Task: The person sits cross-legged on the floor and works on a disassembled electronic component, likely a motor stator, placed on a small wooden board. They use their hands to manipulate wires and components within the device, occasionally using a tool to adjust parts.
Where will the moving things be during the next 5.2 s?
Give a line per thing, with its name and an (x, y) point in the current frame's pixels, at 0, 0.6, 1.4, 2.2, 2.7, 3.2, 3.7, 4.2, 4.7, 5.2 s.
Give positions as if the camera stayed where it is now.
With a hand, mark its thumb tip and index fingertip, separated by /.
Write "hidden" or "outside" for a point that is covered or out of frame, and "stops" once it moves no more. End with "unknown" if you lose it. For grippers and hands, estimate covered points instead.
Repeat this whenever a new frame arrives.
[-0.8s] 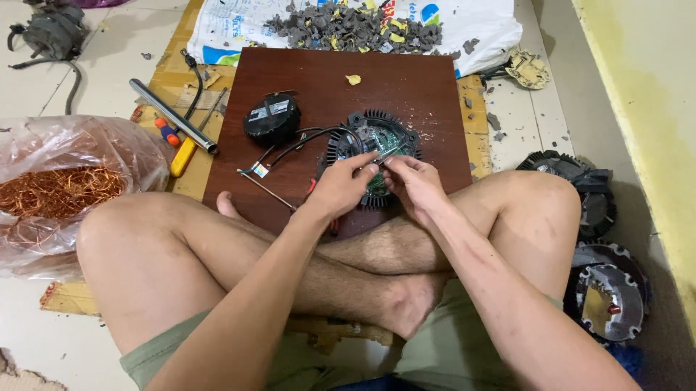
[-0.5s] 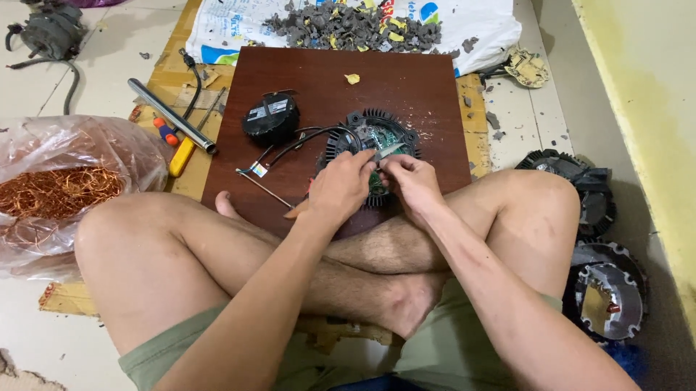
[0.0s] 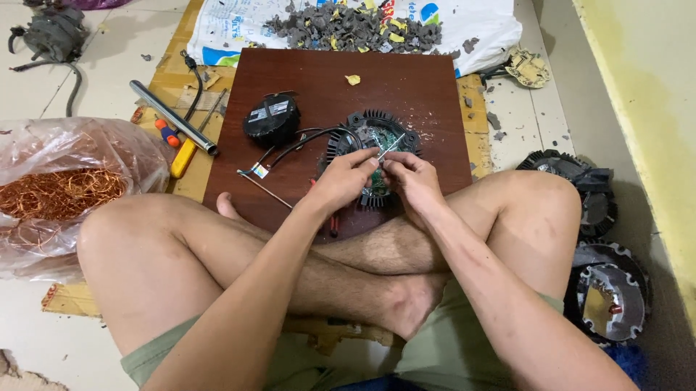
thin knife with wooden handle: (356, 177) (356, 179) (364, 182) (361, 180) (339, 169) (352, 165) (352, 166) (364, 174) (348, 179) (350, 177)
left hand: (370, 159)/(374, 153) (373, 166)/(377, 153) (378, 162)/(379, 154) (373, 157)/(376, 150) (362, 163)/(357, 159) (371, 168)/(372, 162) (371, 167)/(371, 163) (378, 174)/(378, 176) (367, 171)/(365, 173) (379, 166)/(368, 163)

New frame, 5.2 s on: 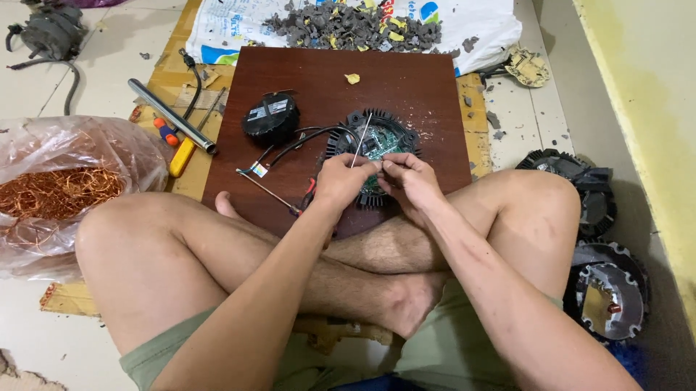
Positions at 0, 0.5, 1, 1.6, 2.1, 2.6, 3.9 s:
thin knife with wooden handle: (349, 176) (345, 181) (345, 182) (338, 184) (335, 180) (351, 170) (337, 180)
small metal electronic component: (380, 165) (375, 169) (372, 171) (368, 176) (368, 172) (374, 174) (382, 161)
left hand: (379, 165)/(368, 163) (372, 175)/(363, 168) (369, 181)/(359, 170) (364, 182)/(352, 172) (353, 175)/(349, 167) (364, 172)/(362, 163) (367, 166)/(358, 173)
right hand: (384, 163)/(384, 155) (380, 166)/(380, 160) (374, 168)/(376, 161) (373, 169)/(369, 163) (371, 170)/(369, 165) (376, 171)/(377, 169) (385, 155)/(384, 153)

